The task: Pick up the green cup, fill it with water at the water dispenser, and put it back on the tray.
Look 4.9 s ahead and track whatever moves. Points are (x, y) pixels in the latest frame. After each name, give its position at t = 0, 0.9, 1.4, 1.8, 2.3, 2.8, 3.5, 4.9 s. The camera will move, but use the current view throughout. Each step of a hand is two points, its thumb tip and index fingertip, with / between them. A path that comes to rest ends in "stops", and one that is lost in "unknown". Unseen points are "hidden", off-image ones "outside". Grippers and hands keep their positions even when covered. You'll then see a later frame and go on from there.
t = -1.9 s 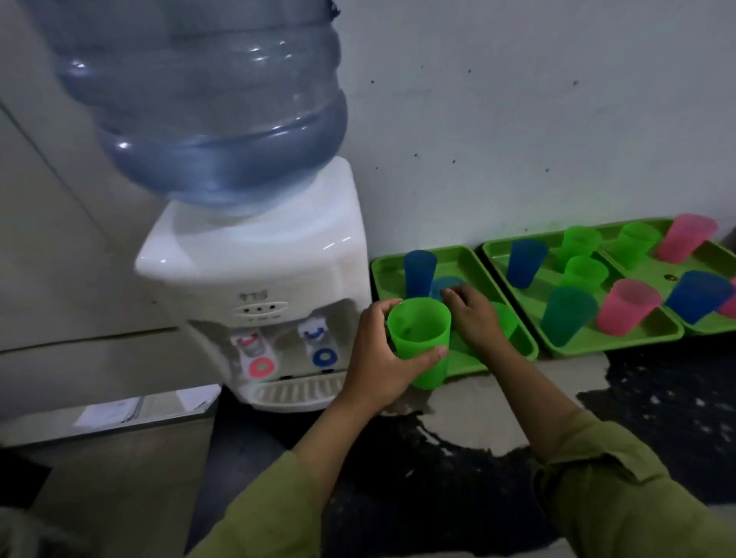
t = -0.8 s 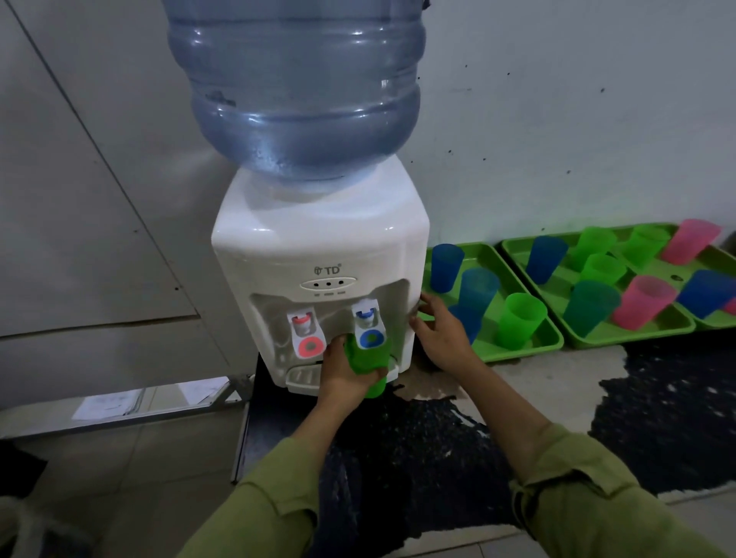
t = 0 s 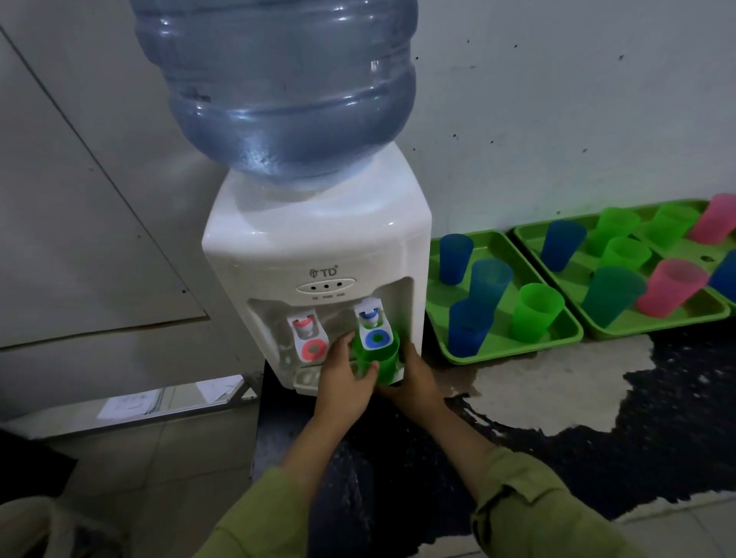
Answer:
left hand: (374, 364)/(356, 333) (359, 344)/(361, 336) (348, 331)/(352, 323) (327, 278)/(325, 276) (326, 244)/(317, 220) (327, 244)/(317, 221) (321, 253)/(317, 224) (361, 327)/(354, 338)

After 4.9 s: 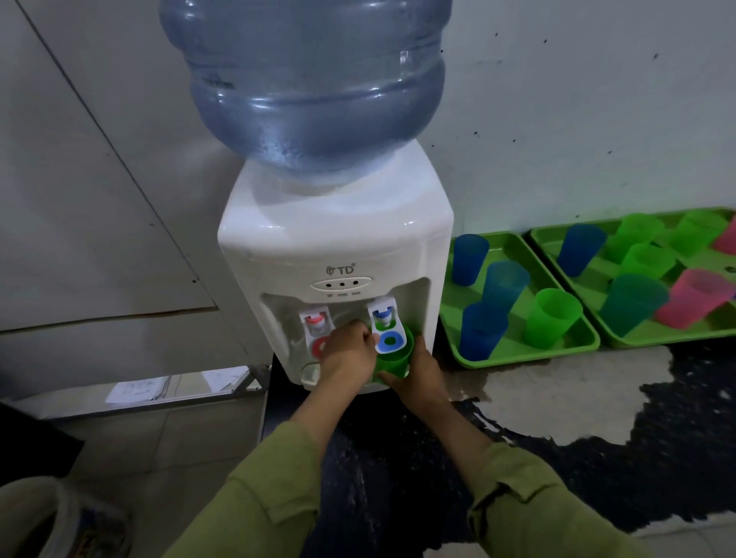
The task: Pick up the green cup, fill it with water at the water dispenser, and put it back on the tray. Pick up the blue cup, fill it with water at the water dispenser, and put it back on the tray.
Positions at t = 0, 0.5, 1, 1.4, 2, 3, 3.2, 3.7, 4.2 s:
bright green plastic cup: (393, 354) (394, 356) (405, 368) (468, 343) (545, 224) (514, 262) (518, 258) (522, 251) (522, 251)
blue plastic cup: (468, 259) (468, 259) (468, 259) (468, 259) (468, 259) (468, 259) (468, 259) (462, 258) (481, 240)
left hand: (373, 327)/(366, 338) (376, 348)/(361, 336) (376, 395)/(370, 384) (437, 374)/(432, 370) (501, 250)/(493, 246) (473, 249)/(465, 246) (465, 254)/(456, 251) (462, 264)/(450, 256) (489, 271)/(458, 244)
right hand: (377, 373)/(403, 341) (376, 374)/(402, 345) (390, 394)/(415, 367) (449, 368)/(482, 340) (538, 235)/(565, 215) (519, 269)/(534, 243) (519, 246)/(536, 225) (466, 260)/(470, 234) (481, 239)/(490, 206)

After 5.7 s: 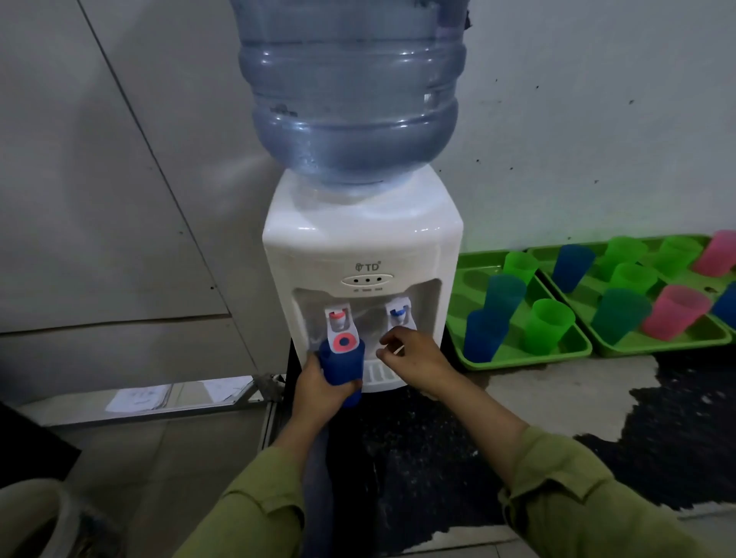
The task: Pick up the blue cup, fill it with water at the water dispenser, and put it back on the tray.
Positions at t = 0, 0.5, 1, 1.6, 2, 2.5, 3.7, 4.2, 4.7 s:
blue plastic cup: (342, 368) (340, 358) (342, 358) (347, 360) (346, 358) stops
left hand: (360, 382)/(334, 355) (357, 376)/(335, 343) (320, 358)/(319, 335) (329, 342)/(328, 354) (320, 343)/(325, 354) (302, 316)/(296, 319) (303, 308)/(285, 296) stops
right hand: (376, 350)/(380, 342) (371, 349)/(372, 338) (337, 377)/(356, 341) stops

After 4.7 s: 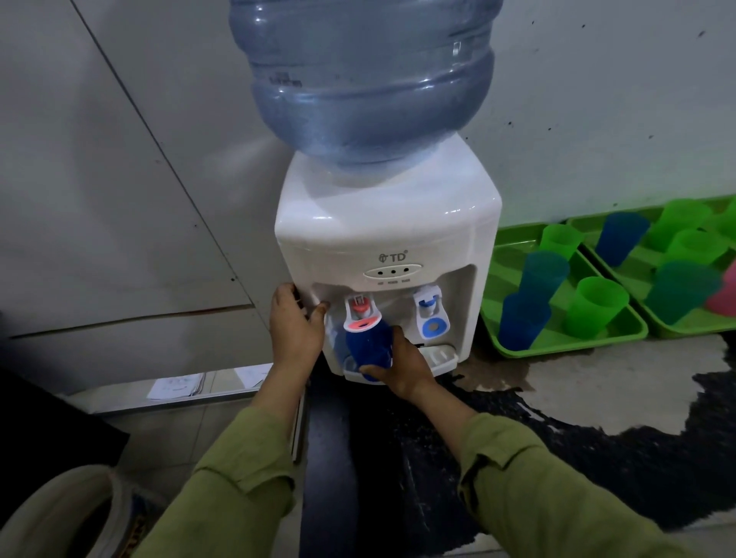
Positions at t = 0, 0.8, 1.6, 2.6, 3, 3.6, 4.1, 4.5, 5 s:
blue plastic cup: (369, 346) (370, 346) (373, 353) (394, 361) (431, 376) (550, 306) (535, 222) (491, 238) (475, 258)
red dispenser tap lever: (362, 316) (362, 315) (363, 332) (370, 329) stops
left hand: (324, 302)/(306, 289) (346, 307)/(348, 328) (351, 326)/(352, 339) (360, 366)/(362, 359) (433, 405)/(418, 354) (584, 318)/(547, 274) (567, 213)/(526, 202) (517, 225)/(481, 217) (500, 252)/(467, 240)
right hand: (360, 367)/(383, 332) (359, 369)/(383, 332) (361, 369)/(381, 333) (379, 388)/(401, 352) (427, 408)/(436, 358) (572, 339)/(570, 292) (605, 246)/(599, 239) (602, 258)/(598, 263) (593, 269)/(595, 273)

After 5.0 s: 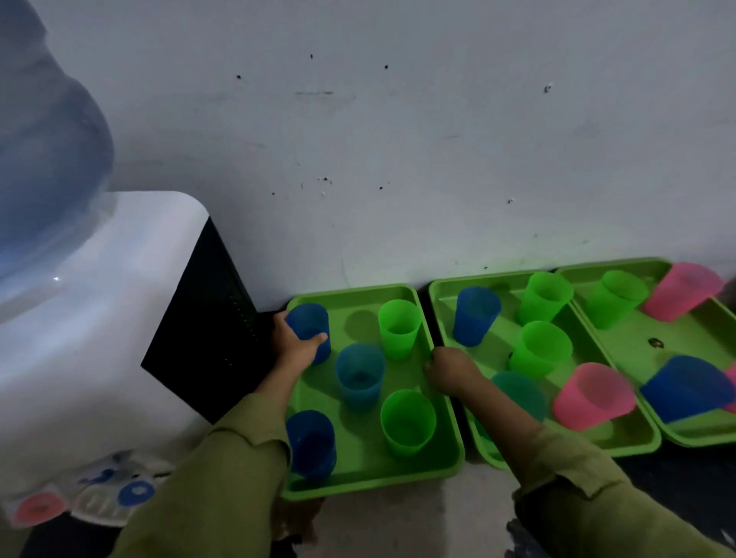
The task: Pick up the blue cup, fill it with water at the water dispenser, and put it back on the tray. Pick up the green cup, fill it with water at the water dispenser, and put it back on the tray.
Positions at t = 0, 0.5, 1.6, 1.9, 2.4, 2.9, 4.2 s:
dark green plastic cup: (516, 399) (516, 399) (511, 406) (508, 400) (451, 423) (258, 517) (174, 487)
left hand: (325, 335)/(290, 316) (322, 331)/(292, 307) (533, 433)/(495, 361) (534, 426)/(492, 365) (473, 490)/(424, 390) (168, 555)/(154, 528) (139, 557)/(120, 480)
right hand: (428, 364)/(436, 364) (435, 345)/(436, 341) (549, 457)/(548, 431) (540, 465)/(545, 431) (433, 487)/(461, 422) outside/(248, 525) (194, 523)/(206, 496)

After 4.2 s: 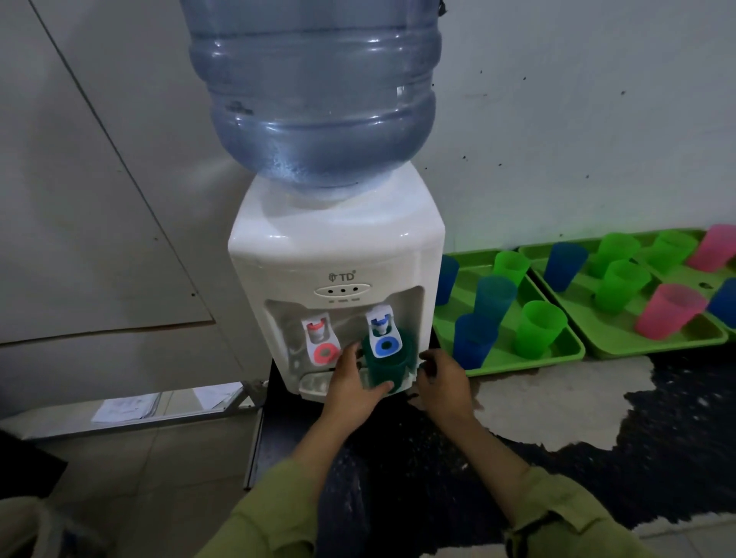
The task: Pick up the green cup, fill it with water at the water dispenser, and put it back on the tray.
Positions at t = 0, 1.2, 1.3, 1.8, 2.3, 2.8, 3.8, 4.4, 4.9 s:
left hand: (393, 386)/(364, 344) (396, 373)/(371, 340) (396, 372)/(370, 339) (394, 375)/(363, 340) (399, 374)/(367, 343) (399, 369)/(368, 340) stops
right hand: (421, 370)/(422, 357) (417, 307)/(428, 323) (422, 296)/(442, 299) (415, 291)/(431, 251) (419, 289)/(434, 255) (417, 291)/(432, 251) (415, 290)/(431, 251) (413, 290)/(431, 252) (422, 298)/(441, 274)

